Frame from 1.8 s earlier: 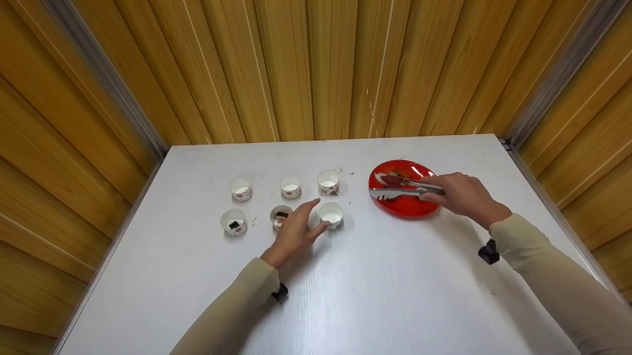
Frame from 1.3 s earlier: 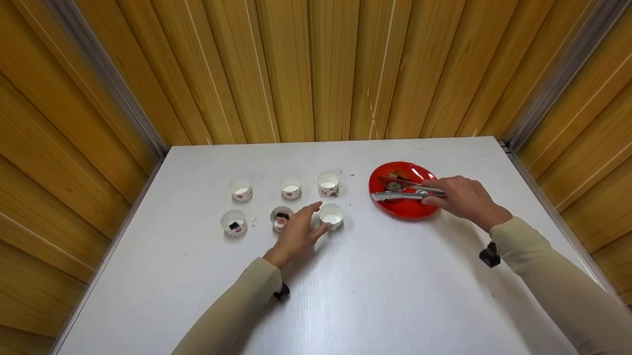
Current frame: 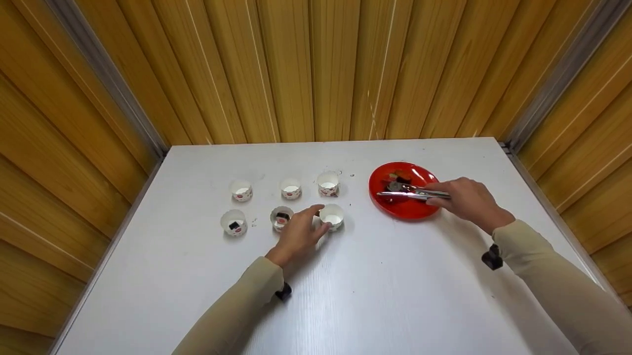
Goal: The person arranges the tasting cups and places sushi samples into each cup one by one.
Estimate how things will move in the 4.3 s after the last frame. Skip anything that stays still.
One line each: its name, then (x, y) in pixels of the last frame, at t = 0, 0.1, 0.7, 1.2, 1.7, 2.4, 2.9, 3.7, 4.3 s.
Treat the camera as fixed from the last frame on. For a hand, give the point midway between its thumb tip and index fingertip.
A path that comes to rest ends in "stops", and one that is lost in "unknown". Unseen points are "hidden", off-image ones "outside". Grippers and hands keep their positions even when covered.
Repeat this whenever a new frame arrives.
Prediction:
metal serving tongs: (416, 192) (416, 192) (416, 192) (417, 191) (418, 189) (419, 184) (409, 185) (375, 190) (361, 197)
round maki sushi roll: (390, 196) (390, 196) (390, 196) (389, 195) (390, 192) (390, 184) (380, 185) (345, 193) (335, 201)
right hand: (433, 200) (434, 200) (434, 200) (434, 200) (436, 197) (437, 193) (429, 194) (393, 198) (380, 205)

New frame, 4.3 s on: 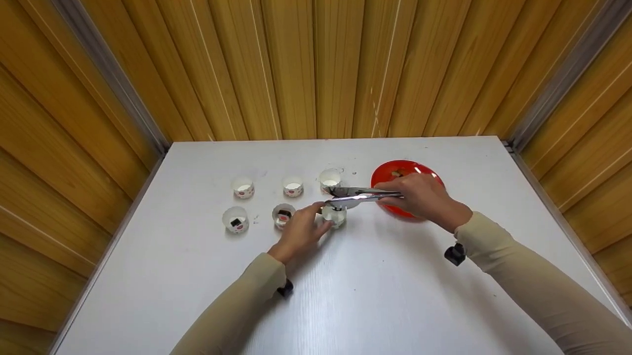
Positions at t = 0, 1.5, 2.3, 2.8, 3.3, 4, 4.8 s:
metal serving tongs: (363, 195) (363, 200) (368, 196) (385, 192) (402, 187) (411, 185) (425, 186)
round maki sushi roll: (337, 199) (331, 215) stops
left hand: (335, 216) (334, 216) (335, 215) (329, 206) (311, 195) (284, 188) (256, 182)
right hand: (383, 203) (381, 206) (387, 203) (402, 199) (421, 195) (430, 193) (442, 195)

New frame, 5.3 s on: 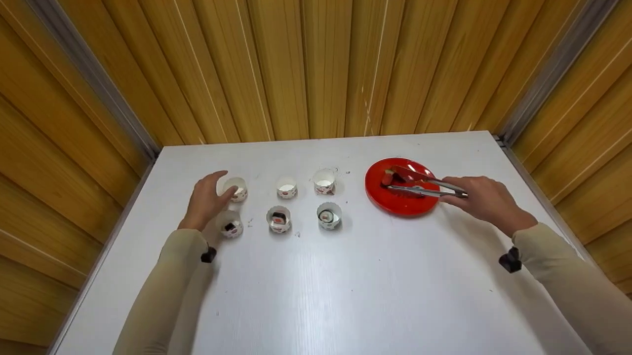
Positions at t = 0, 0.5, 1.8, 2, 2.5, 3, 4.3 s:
metal serving tongs: (428, 186) (438, 189) (445, 191) (447, 191) (447, 190) (447, 190) (428, 171)
round maki sushi roll: (418, 190) (418, 190) (418, 190) (419, 190) (419, 190) (420, 190) (400, 174)
right hand: (446, 196) (454, 200) (461, 201) (463, 201) (464, 201) (464, 201) (448, 180)

